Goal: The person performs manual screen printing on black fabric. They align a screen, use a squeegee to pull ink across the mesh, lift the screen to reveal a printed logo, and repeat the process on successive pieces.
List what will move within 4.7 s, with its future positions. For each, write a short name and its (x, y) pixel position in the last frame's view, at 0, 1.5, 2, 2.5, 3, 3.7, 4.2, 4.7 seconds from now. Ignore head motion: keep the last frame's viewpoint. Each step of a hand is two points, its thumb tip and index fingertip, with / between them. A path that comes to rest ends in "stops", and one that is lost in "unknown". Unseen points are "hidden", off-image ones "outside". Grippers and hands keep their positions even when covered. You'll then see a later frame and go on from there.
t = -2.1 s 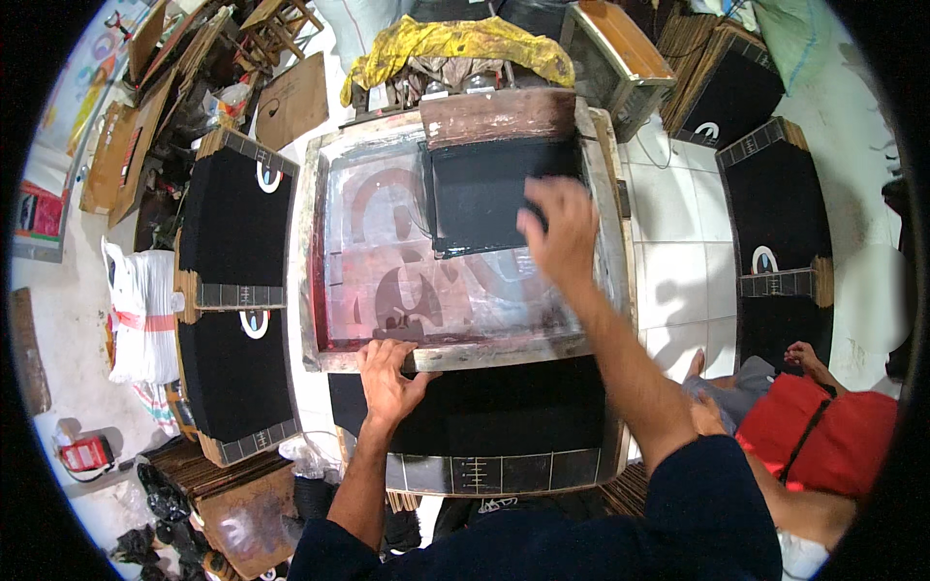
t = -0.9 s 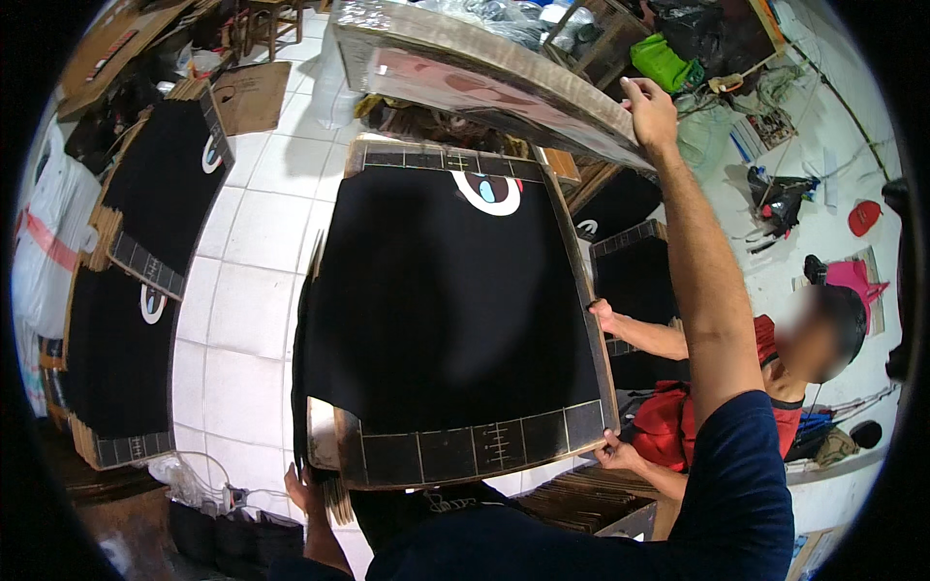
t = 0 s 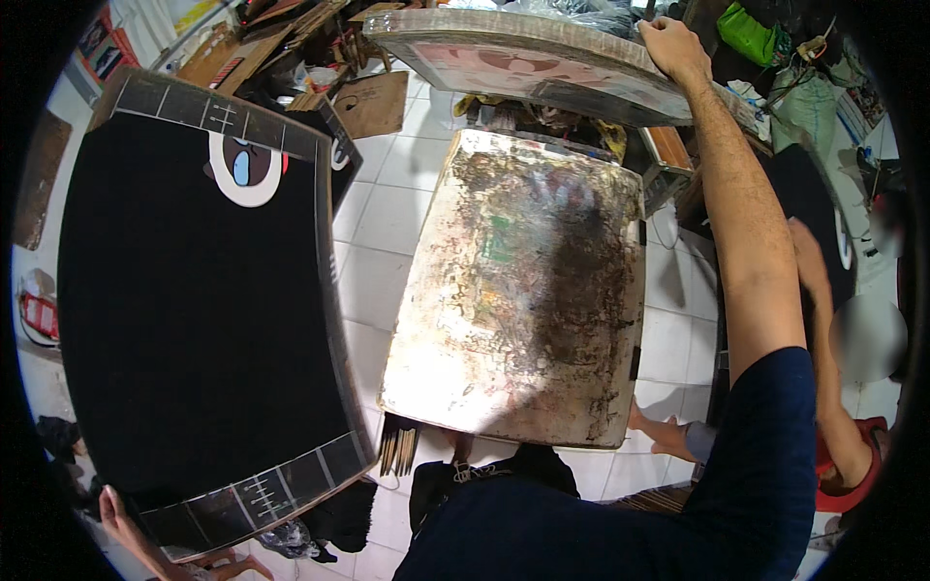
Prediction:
wooden screen printing frame: (535, 70) (537, 68) (557, 74) (540, 212) (524, 231) (524, 232) (523, 233) (529, 228)
wooden squeegee: (595, 142) (595, 142) (595, 142) (595, 142) (576, 154) (580, 194) (581, 172) (586, 207)
board with black fabric: (203, 312) (517, 302) (524, 293) (537, 303) stops
left hand: (106, 483)/(113, 485) (390, 368)/(366, 367) (396, 367)/(369, 356) (413, 255)/(434, 264) (490, 329)/(484, 295) (488, 328)/(486, 297) (484, 329)/(483, 298) (487, 319)/(484, 293)
right hand: (641, 26)/(651, 24) (644, 11)/(666, 30) (636, 31)/(654, 49) (576, 259)/(590, 243) (572, 170)/(576, 149) (578, 229)/(576, 213) (578, 201)/(578, 187) (579, 234)/(577, 220)

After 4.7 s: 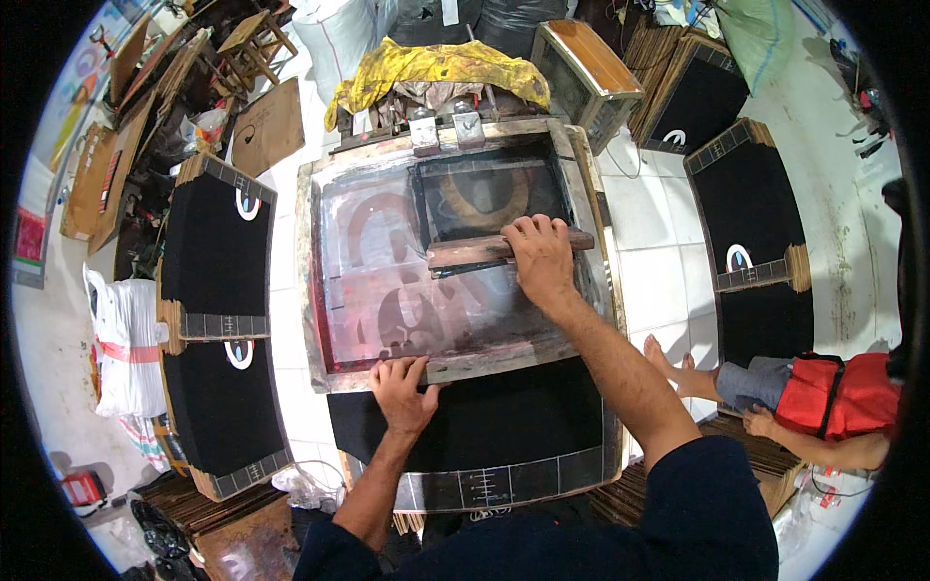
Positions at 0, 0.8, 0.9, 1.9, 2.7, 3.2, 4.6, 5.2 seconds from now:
wooden screen printing frame: (453, 254) (447, 262) (448, 262) (380, 79) (369, 57) (373, 64) (377, 81) (447, 251)
wooden squeegee: (509, 248) (483, 143) (485, 142) hidden hidden hidden hidden (486, 141)
board with black fabric: hidden hidden hidden hidden (242, 437) (214, 427) (464, 347) (477, 400)
left hand: (438, 381)/(423, 358) (435, 394)/(423, 370) (435, 394)/(422, 370) (392, 470)/(391, 468) (220, 502)/(223, 505) (192, 555)/(206, 560) (364, 413)/(321, 406) (384, 377)/(383, 390)
right hand: (517, 248)/(509, 233) (483, 152)/(477, 123) (485, 152)/(477, 119) outside outside outside outside (493, 200)/(502, 149)

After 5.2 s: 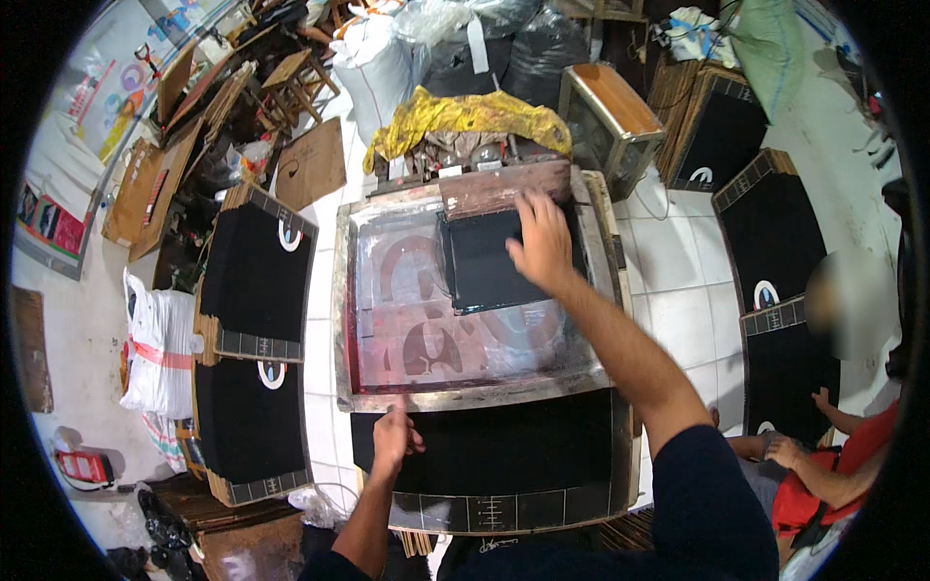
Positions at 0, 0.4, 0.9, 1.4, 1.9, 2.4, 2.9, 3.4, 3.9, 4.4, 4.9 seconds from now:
wooden screen printing frame: (472, 290) (474, 296) (474, 294) (472, 298) (473, 295) (473, 295) (472, 296) (473, 296) (400, 153) (409, 115) (393, 120)
wooden squeegee: (506, 189) (506, 198) (520, 261) (509, 206) (523, 291) (521, 265) (506, 184) (501, 175) hidden hidden hidden
left hand: (406, 403)/(404, 415) (462, 421)/(437, 386) (467, 417)/(439, 386) (464, 419)/(438, 389) (465, 411)/(440, 382) (457, 413)/(440, 392) (449, 420)/(438, 395) (444, 407)/(413, 369) (386, 480)/(390, 485) (400, 505)/(400, 504) (203, 524)/(203, 525)
right hand: (513, 244)/(519, 196) (508, 205)/(506, 188) (524, 265)/(519, 247) (514, 217)/(511, 203) (534, 305)/(525, 285) (529, 274)/(521, 254) (508, 194)/(502, 166) (528, 351)/(548, 322) (529, 35)/(571, 51) (528, 2)/(566, 19) outside

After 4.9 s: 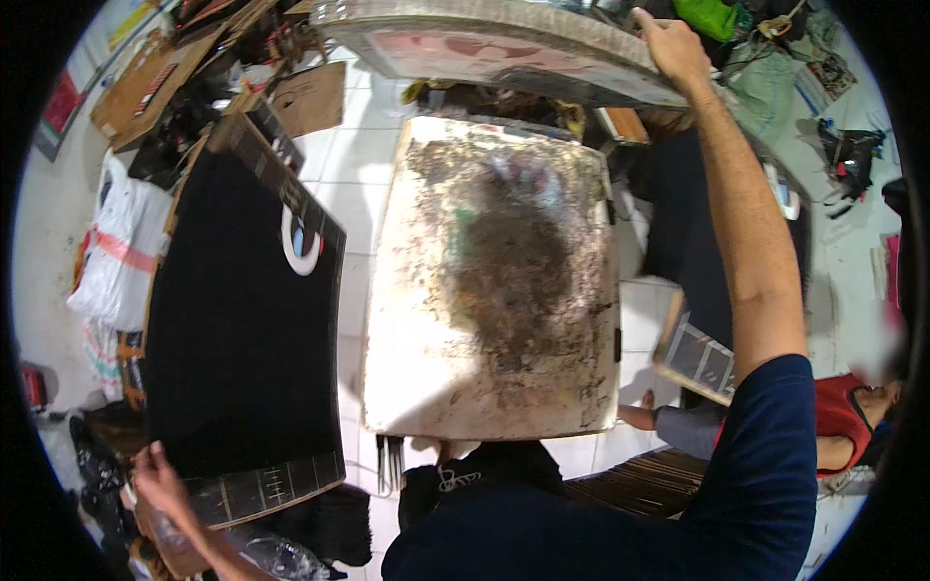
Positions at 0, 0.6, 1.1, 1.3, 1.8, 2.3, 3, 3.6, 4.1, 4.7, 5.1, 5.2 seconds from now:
wooden screen printing frame: (497, 52) (505, 57) (502, 46) (504, 44) (498, 48) (521, 25) (580, 23) (583, 26) (567, 51) (520, 198) (486, 219) (487, 222)
wooden squeegee: (582, 114) (582, 114) (582, 114) (582, 114) (582, 114) (582, 114) (582, 114) (582, 114) (582, 114) (582, 114) (582, 114) (564, 121)
board with black fabric: (247, 327) (344, 306) (487, 304) (484, 301) (483, 298) (483, 288) (492, 268) (499, 271) (500, 275) (516, 310) stops
left hand: (152, 442)/(150, 445) (230, 430)/(238, 441) (375, 393)/(353, 389) (374, 386)/(347, 383) (371, 376)/(341, 375) (382, 342)/(339, 331) (542, 188)/(516, 152) (539, 187)/(514, 146) (583, 328)/(587, 309) (394, 265)/(414, 263) (443, 326)/(422, 315) (453, 326)/(441, 296)
right hand: (635, 14)/(643, 26) (635, 20)/(646, 42) (637, 14)/(645, 31) (634, 3)/(651, 24) outside outside/(649, 8) outside outside (634, 15)/(623, 15) (561, 241)/(568, 231) (535, 152)/(544, 118) (530, 151)/(530, 127)

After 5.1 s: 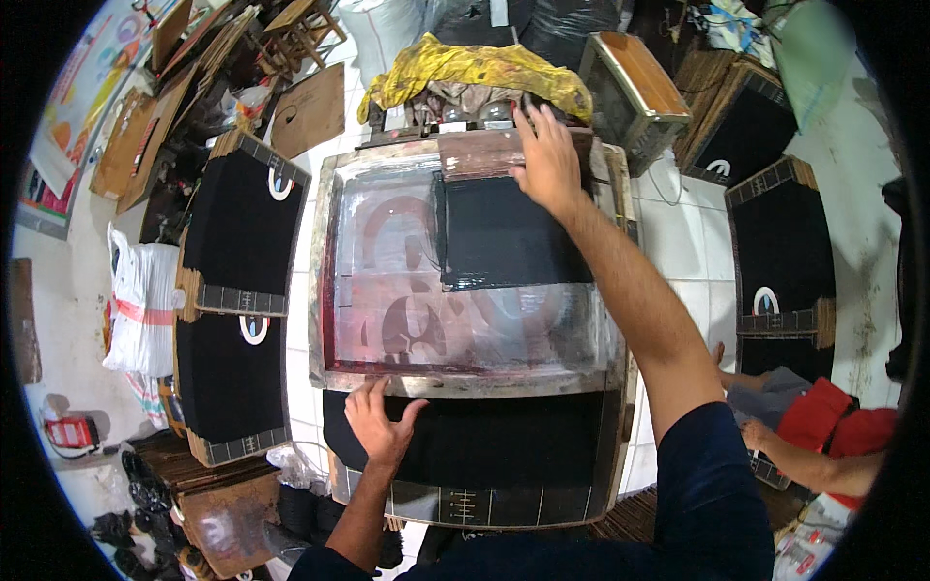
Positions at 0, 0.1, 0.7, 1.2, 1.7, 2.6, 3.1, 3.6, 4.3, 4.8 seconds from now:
wooden screen printing frame: (465, 264) (467, 268) (467, 271) (466, 272) (466, 270) (464, 272) (469, 282) (391, 175) (424, 57) (411, 59)
wooden squeegee: (514, 153) (511, 152) (506, 191) (505, 157) (514, 273) (514, 169) (523, 152) stops
board with black fabric: hidden hidden hidden hidden hidden hidden hidden hidden (383, 380) (174, 431)
left hand: (416, 401)/(391, 391) (428, 399)/(409, 372) (430, 398)/(414, 373) (428, 401)/(414, 376) (430, 393)/(416, 369) (423, 401)/(409, 376) (429, 408)/(400, 374) (321, 408)/(316, 410) (368, 471)/(370, 471) (149, 531)/(159, 534)
right hand: (516, 171)/(520, 121) (515, 165)/(510, 132) (520, 209)/(521, 191) (519, 173)/(516, 157) (534, 279)/(526, 265) (518, 178)/(518, 153) (513, 362)/(530, 334) (570, 46)/(612, 77) outside outside

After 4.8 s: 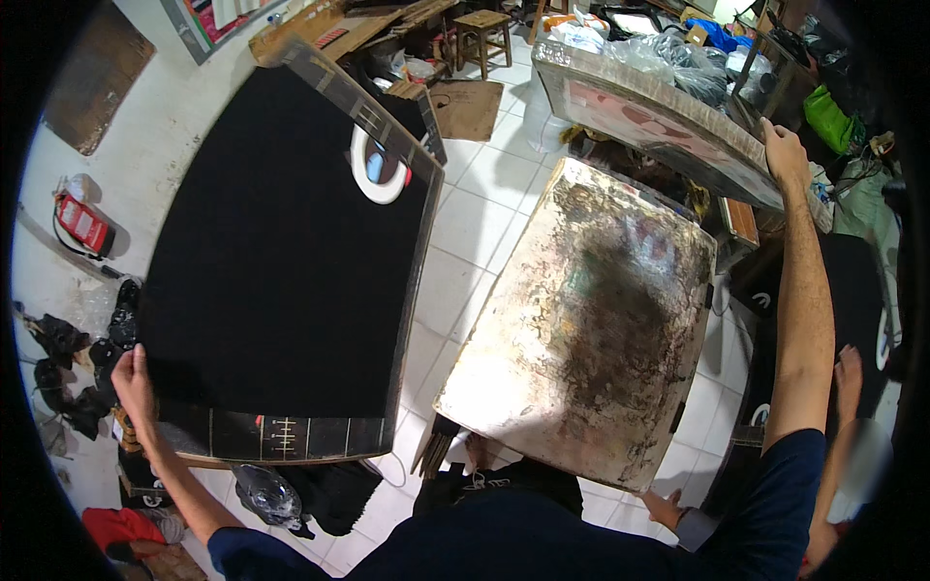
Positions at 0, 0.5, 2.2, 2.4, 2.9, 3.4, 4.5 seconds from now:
wooden screen printing frame: (661, 128) (659, 127) (604, 268) (603, 270) (600, 273) (601, 273) (614, 267)
wooden squeegee: (688, 205) (688, 205) (688, 205) (671, 208) (669, 214) (670, 217) (669, 257)
board with black fabric: (283, 261) (450, 309) (565, 387) stops
left hand: (144, 344)/(151, 356) (341, 372)/(344, 386) (506, 302)/(516, 320) (544, 353)/(536, 327) (547, 354)/(549, 324) (550, 354)/(554, 325) (558, 345)/(562, 319)
right hand: (763, 119)/(771, 129) (762, 123)/(768, 133) (657, 280)/(677, 258) (663, 221)/(672, 194) (654, 227)/(660, 218) (657, 232)/(662, 222) (657, 272)/(662, 255)

